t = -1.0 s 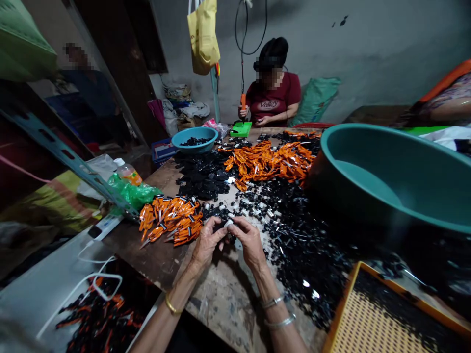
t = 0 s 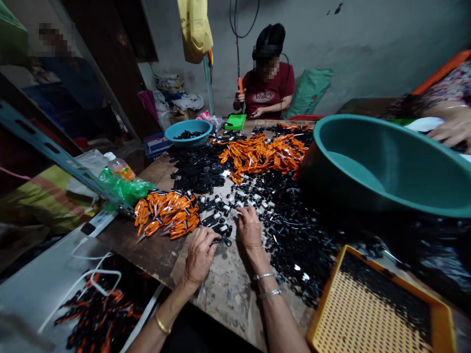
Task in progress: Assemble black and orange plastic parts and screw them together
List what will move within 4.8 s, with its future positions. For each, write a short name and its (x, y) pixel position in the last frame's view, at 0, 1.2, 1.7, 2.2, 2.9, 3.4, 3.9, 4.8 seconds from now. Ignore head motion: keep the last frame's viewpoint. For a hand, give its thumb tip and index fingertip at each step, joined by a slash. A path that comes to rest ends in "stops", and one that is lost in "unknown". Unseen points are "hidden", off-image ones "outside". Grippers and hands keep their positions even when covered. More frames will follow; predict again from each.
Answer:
black plastic toy chassis: hidden hidden hidden hidden (223, 197) (226, 209) (229, 212) (229, 217)
white gearbox with black wheels: hidden hidden hidden (246, 204) (237, 203) (236, 211) (237, 207) (235, 210)
left hand: (215, 243)/(222, 239) (225, 239)/(230, 226) (188, 181)/(190, 179) unknown
right hand: (241, 214)/(234, 209) (238, 211)/(239, 205) (238, 209)/(239, 206) (250, 202)/(248, 198) (244, 203)/(244, 198) (239, 208)/(240, 203) (238, 209)/(237, 204) (238, 209)/(237, 213)

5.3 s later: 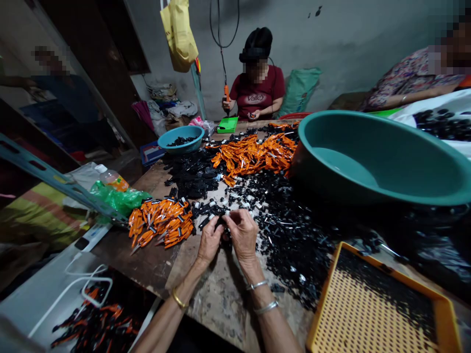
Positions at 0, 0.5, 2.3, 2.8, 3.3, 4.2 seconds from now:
black plastic toy chassis: (222, 224) (201, 224) hidden hidden hidden hidden
white gearbox with black wheels: (226, 216) (208, 218) hidden hidden hidden hidden
black plastic toy chassis: hidden hidden hidden hidden (181, 176) (222, 212)
left hand: (225, 224)/(227, 222) (205, 228)/(208, 226) (199, 191)/(201, 185) unknown
right hand: (228, 213)/(230, 214) (224, 216)/(225, 212) (234, 215)/(239, 211) (238, 213)/(240, 209) (228, 214)/(231, 209) (231, 213)/(233, 211)

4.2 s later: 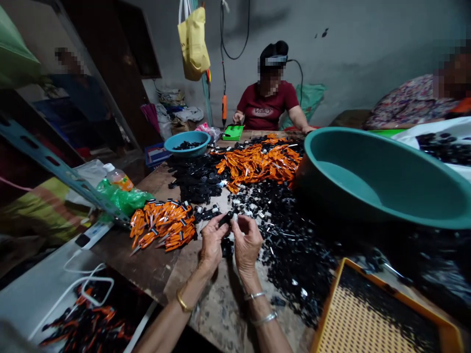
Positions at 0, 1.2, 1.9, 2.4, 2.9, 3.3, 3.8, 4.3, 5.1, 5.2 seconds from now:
black plastic toy chassis: (226, 219) (201, 212) hidden hidden hidden hidden hidden hidden hidden hidden
white gearbox with black wheels: hidden hidden hidden hidden hidden (251, 223) (237, 219) (246, 214) (241, 214) (241, 216)
left hand: (231, 223)/(227, 214) (201, 216)/(207, 204) (245, 219)/(252, 219) (250, 218)/(249, 218) (249, 218)/(255, 214) (246, 223)/(248, 216) (240, 218)/(241, 220) (208, 191)/(212, 190) (231, 206)/(232, 206) (235, 211)/(235, 211)
right hand: (236, 220)/(238, 218) (258, 214)/(257, 213) (277, 219)/(271, 215) (256, 228)/(252, 228) (258, 217)/(258, 213) (256, 213)/(254, 213) (240, 220)/(242, 218) (249, 217)/(249, 215) (244, 217)/(243, 213) (244, 217)/(242, 214)

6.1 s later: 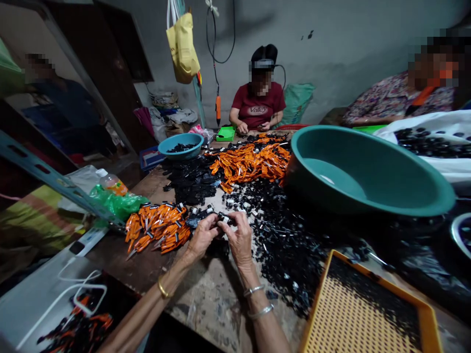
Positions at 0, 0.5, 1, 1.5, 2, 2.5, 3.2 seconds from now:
black plastic toy chassis: (219, 225) (203, 219) hidden hidden hidden hidden hidden
white gearbox with black wheels: hidden hidden (237, 210) (251, 205) (254, 235) (243, 257) (214, 265)
black plastic toy chassis: hidden hidden hidden hidden hidden (214, 227) (216, 276)
left hand: (224, 229)/(222, 225) (202, 228)/(209, 218) (174, 192)/(178, 188) (202, 199)/(201, 195) (203, 195)/(205, 190) (216, 225)/(215, 220) (223, 286)/(230, 274)
right hand: (223, 221)/(226, 218) (242, 211)/(239, 208) (237, 207)/(237, 206) (257, 206)/(256, 208) (262, 236)/(260, 232) (250, 258)/(253, 256) (225, 270)/(227, 273)

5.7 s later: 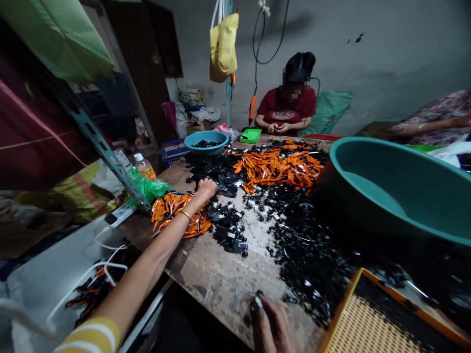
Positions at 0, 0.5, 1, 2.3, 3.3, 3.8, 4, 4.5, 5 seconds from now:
white gearbox with black wheels: (257, 302) (259, 300) (269, 283) (258, 266) hidden hidden hidden hidden hidden
black plastic toy chassis: hidden hidden (244, 250) (254, 259) hidden hidden hidden hidden hidden
left hand: (217, 192)/(217, 191) (222, 182)/(221, 180) (245, 244)/(247, 245) (242, 257)/(248, 255) (212, 192)/(210, 189) (216, 195)/(213, 193) (219, 190)/(218, 187) (228, 185)/(227, 184) (236, 224)/(238, 213)
right hand: (263, 313)/(260, 300) (263, 313)/(261, 299) (275, 299)/(277, 288) (265, 289)/(275, 276) unknown

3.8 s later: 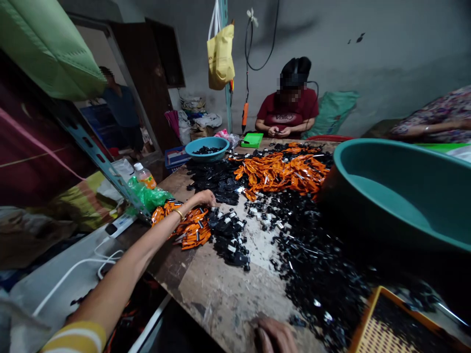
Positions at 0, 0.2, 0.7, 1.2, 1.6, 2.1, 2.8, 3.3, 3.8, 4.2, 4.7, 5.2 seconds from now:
black plastic toy chassis: hidden hidden hidden (230, 228) (223, 241) (218, 279) (221, 289) (220, 287) (217, 284) (222, 286) (227, 293) (232, 301)
white gearbox with black wheels: hidden hidden hidden hidden hidden (253, 285) (247, 298) (241, 293) (238, 290) (228, 286) (235, 285) (239, 296)
left hand: (216, 203)/(214, 200) (219, 197)/(218, 194) (228, 192)/(227, 191) (235, 235)/(237, 223) (228, 251)/(232, 236) (215, 280)/(227, 278) (225, 302)/(230, 292) (224, 299)/(229, 286) (223, 295)/(225, 280) (228, 296)/(229, 279) (234, 304)/(236, 290) (238, 315)/(244, 302)

